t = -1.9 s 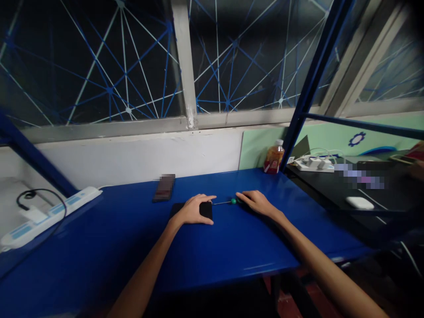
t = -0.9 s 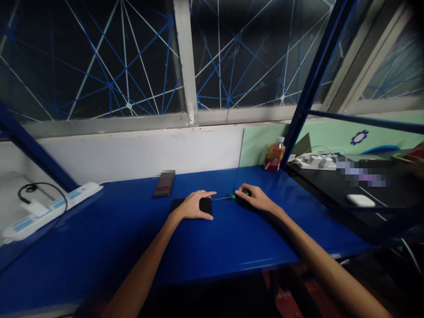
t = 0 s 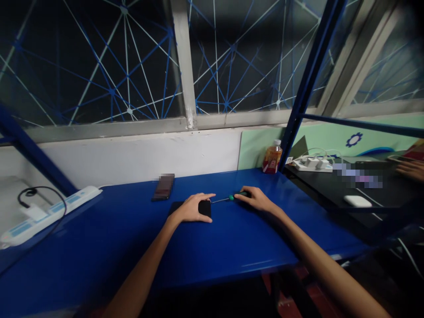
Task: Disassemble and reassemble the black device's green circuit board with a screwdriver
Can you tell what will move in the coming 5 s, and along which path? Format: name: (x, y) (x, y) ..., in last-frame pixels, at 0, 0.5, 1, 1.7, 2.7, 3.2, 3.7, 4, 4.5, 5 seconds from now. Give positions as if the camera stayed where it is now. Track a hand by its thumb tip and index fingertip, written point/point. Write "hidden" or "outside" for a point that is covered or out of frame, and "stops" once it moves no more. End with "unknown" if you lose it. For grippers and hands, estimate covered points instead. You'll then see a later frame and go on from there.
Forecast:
left hand: (212, 222)/(216, 194) (212, 222)/(216, 195) (212, 222)/(216, 194) (212, 223)/(217, 195) (212, 223)/(217, 196) (212, 223)/(216, 196) (211, 219)/(214, 193) (211, 206)/(211, 195) (209, 201)/(210, 203) (209, 201)/(210, 202)

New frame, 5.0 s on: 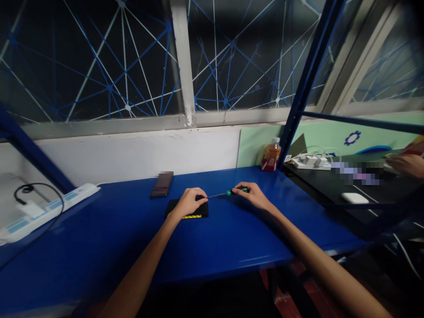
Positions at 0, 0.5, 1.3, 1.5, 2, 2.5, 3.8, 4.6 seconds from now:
green and black screwdriver: (229, 193) (230, 192) (231, 195) (231, 195) (231, 195) (231, 201) stops
left hand: (207, 199)/(208, 200) (208, 214)/(211, 191) (202, 208)/(206, 184) (202, 208)/(206, 184) (205, 209)/(208, 187) (206, 212)/(208, 189) (208, 199)/(209, 190) (205, 198)/(208, 191)
right hand: (234, 190)/(233, 192) (235, 190)/(234, 191) (236, 191)/(237, 192) (236, 191)/(237, 193) (237, 190)/(240, 193) (236, 200)/(239, 199) (237, 204)/(239, 202) (235, 196)/(244, 206)

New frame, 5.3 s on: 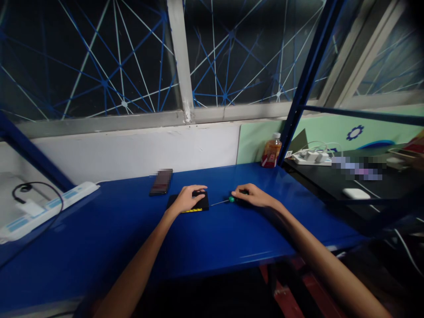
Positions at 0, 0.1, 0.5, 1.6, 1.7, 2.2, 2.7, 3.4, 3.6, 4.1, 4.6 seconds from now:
left hand: (204, 195)/(208, 188) (204, 195)/(208, 189) (204, 195)/(208, 189) (208, 198)/(210, 192) (208, 198)/(210, 193) (208, 198)/(209, 193) (208, 198)/(210, 192) (207, 216)/(212, 187) stops
right hand: (234, 195)/(240, 200) (236, 202)/(237, 196) (234, 196)/(242, 203) (234, 204)/(239, 208) (233, 202)/(240, 209) (233, 206)/(237, 204) (230, 200)/(238, 209) (229, 196)/(238, 203) stops

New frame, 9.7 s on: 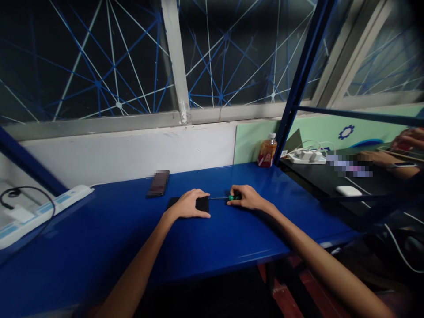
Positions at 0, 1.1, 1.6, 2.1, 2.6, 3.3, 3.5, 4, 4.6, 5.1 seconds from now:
right hand: (229, 203)/(233, 197) (229, 197)/(232, 197) (228, 202)/(233, 199) (229, 204)/(232, 198) (229, 202)/(234, 198) (229, 203)/(235, 199) (231, 202)/(235, 199) (232, 201)/(235, 199) (233, 199)/(237, 196) (228, 197)/(240, 204)

